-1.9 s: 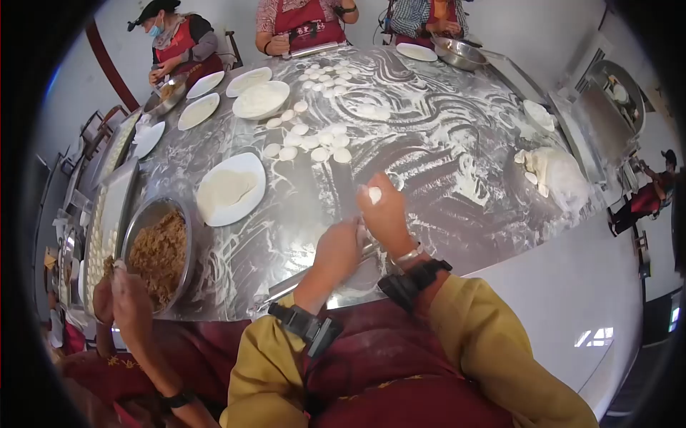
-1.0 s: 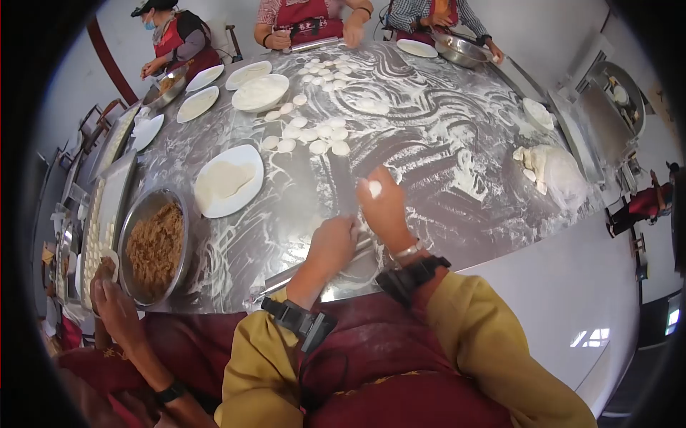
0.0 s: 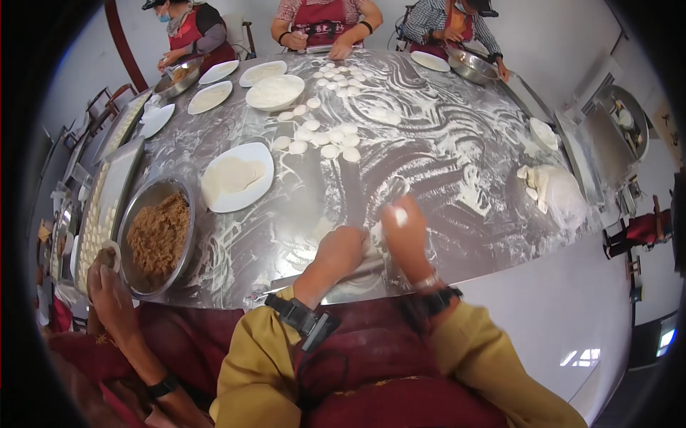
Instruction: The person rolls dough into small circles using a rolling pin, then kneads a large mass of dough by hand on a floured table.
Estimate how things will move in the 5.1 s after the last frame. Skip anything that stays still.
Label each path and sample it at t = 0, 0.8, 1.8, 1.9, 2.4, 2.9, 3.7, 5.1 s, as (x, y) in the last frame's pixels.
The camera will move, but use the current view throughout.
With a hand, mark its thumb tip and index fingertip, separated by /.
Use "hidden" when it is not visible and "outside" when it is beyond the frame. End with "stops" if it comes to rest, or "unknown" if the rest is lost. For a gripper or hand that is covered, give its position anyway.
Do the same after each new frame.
steel rolling pin with handle: (330, 272) (328, 271) (334, 288) (333, 288) (335, 285) (340, 285) (332, 276) (329, 271)
small dough disc: (367, 248) (363, 248) (253, 183) (237, 173) stops
small dough disc: hidden hidden hidden hidden hidden (343, 220) (363, 248) (368, 246)
left hand: (360, 245)/(359, 244) (358, 241)/(358, 237) (241, 185)/(238, 178) (235, 173)/(229, 161) (303, 161)/(300, 150) (338, 240)/(345, 228) (360, 248)/(357, 248) (364, 241)/(362, 236)
right hand: (385, 210)/(391, 211) (378, 194)/(385, 195) (395, 231)/(401, 236) (395, 226)/(399, 230) (393, 230)/(401, 230) (390, 229)/(397, 232) (383, 205)/(388, 206) (377, 193)/(385, 195)

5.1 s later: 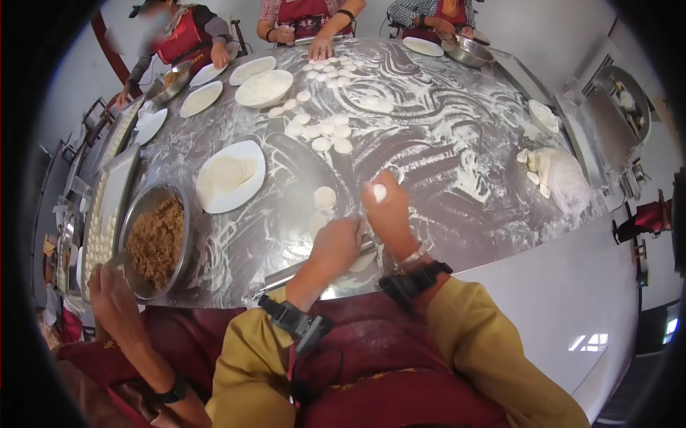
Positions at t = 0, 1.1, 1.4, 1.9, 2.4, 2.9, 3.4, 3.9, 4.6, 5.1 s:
steel rolling pin with handle: (322, 266) (324, 272) (331, 280) (329, 281) (324, 286) (333, 278) (331, 282) (327, 271) (332, 285) (333, 284)
small dough disc: (361, 240) (362, 241) (357, 255) (355, 252) (307, 229) (223, 176) stops
small dough disc: (324, 197) (324, 197) (324, 197) (324, 197) (324, 197) (329, 199) (345, 248) (358, 243) (354, 258) (360, 258)
left hand: (357, 235)/(355, 229) (359, 234)/(359, 226) (344, 254)/(346, 247) (342, 247)/(346, 240) (287, 216)/(290, 212) (320, 207)/(335, 189) (342, 245)/(346, 236) (358, 240)/(357, 236) (348, 245)/(345, 242) (348, 252)/(348, 246)
right hand: (367, 185)/(376, 187) (370, 193)/(380, 194) (381, 210)/(391, 212) (382, 212)/(391, 215) (390, 234)/(396, 237) (385, 213)/(390, 218) (386, 216)/(391, 221) (370, 194)/(378, 195) (387, 222)/(395, 221) (387, 227)/(395, 229)

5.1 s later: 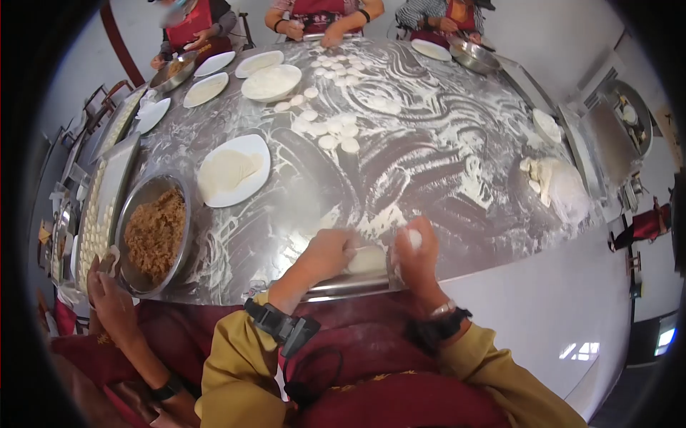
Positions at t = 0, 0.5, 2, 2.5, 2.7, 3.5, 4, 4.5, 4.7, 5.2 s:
steel rolling pin with handle: (338, 285) (340, 286) (336, 283) (331, 286) (335, 283) (340, 282) (330, 267) (324, 261) (335, 285) (340, 284)
small dough disc: (366, 259) (364, 261) (361, 253) (308, 217) (229, 169) stops
small dough disc: hidden hidden hidden hidden hidden (321, 236) (366, 231) (365, 233) (362, 262) (361, 260)
left hand: (352, 252)/(353, 246) (352, 250)/(353, 249) (352, 249)/(358, 240) (289, 208)/(288, 198) (251, 166)/(245, 151) (325, 235)/(326, 223) (367, 239)/(362, 233) (363, 232)/(358, 231) (352, 247)/(350, 244) (348, 248)/(350, 244)
right hand: (394, 229)/(401, 231) (394, 230)/(402, 231) (392, 220)/(399, 222) (397, 234)/(404, 237) (394, 223)/(400, 226) (391, 224)/(398, 227) (378, 192)/(385, 196) (372, 183)/(378, 187) (399, 233)/(404, 235) (395, 231)/(402, 232)

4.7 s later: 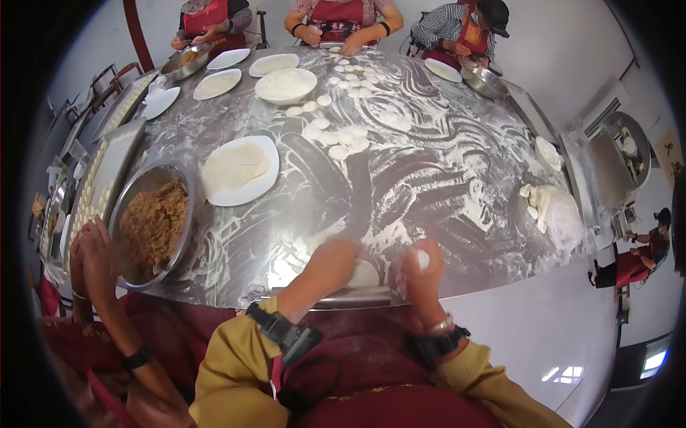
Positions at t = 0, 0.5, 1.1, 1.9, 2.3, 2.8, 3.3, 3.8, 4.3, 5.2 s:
steel rolling pin with handle: (338, 296) (343, 295) (342, 282) (344, 299) (338, 280) (333, 285) (339, 285) (342, 281) (333, 289) (329, 282)
small dough disc: (362, 275) (361, 273) (359, 259) (355, 268) (355, 256) (358, 261) (242, 162) (238, 169) stops
small dough disc: hidden hidden hidden hidden hidden hidden hidden hidden (343, 255) (360, 256)
left hand: (357, 259)/(355, 256) (353, 260)/(354, 256) (359, 253)/(360, 249) (349, 255)/(349, 247) (351, 248)/(351, 240) (358, 260)/(359, 247) (272, 170)/(267, 156) (349, 188)/(346, 184) (344, 260)/(346, 247) (359, 263)/(357, 248)
right hand: (404, 249)/(410, 251) (402, 248)/(408, 249) (394, 218)/(401, 222) (402, 252)/(410, 253) (393, 217)/(402, 218) (396, 226)/(405, 228) (394, 231)/(403, 233) (394, 227)/(404, 228) (399, 229)/(405, 234) (406, 229)/(410, 233)

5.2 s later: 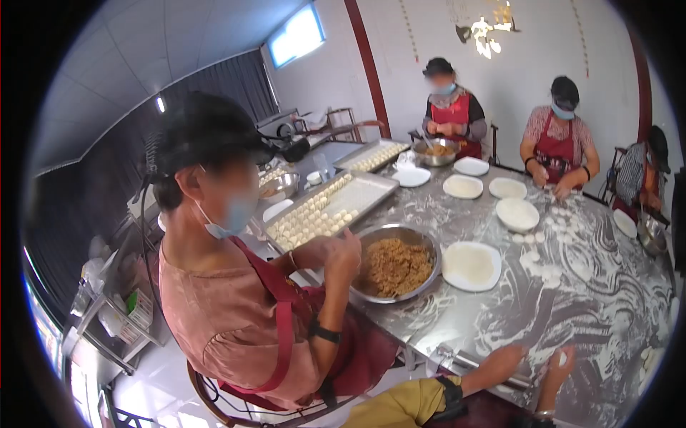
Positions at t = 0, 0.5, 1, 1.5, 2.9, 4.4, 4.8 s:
steel rolling pin with handle: (489, 369) (492, 371) (492, 370) (497, 378) stops
small dough disc: (521, 358) (522, 361) (521, 358) (513, 364) (513, 370) stops

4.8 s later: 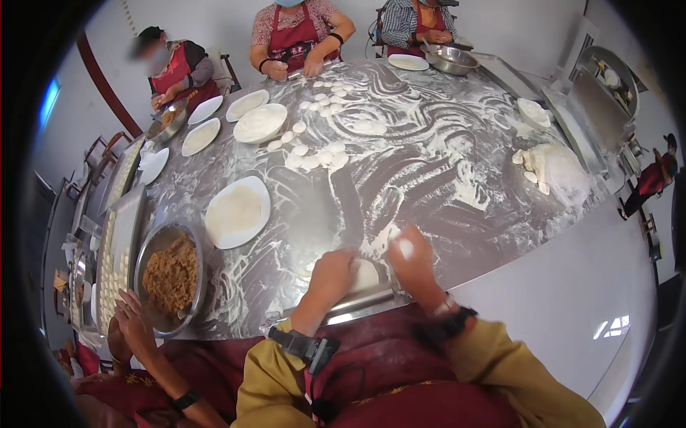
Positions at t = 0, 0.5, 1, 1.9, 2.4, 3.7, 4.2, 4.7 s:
steel rolling pin with handle: (346, 307) (348, 309) (342, 310) (346, 291) (346, 298) (338, 299) (330, 286) (331, 285)
small dough disc: (362, 275) (360, 279) (362, 278) (236, 211) stops
left hand: (352, 263)/(353, 256) (348, 266)/(349, 259) (358, 278)/(358, 262) (336, 156)/(325, 145) (328, 264)/(353, 242) (363, 264)/(360, 262) (359, 255)/(354, 252) (359, 254)/(356, 252)
right hand: (386, 242)/(396, 240) (392, 249)/(401, 247) (396, 253)/(403, 254) (384, 239)/(392, 239) (386, 242)/(394, 240) (372, 223)/(380, 224) (365, 212)/(372, 213) (363, 211)/(372, 210)

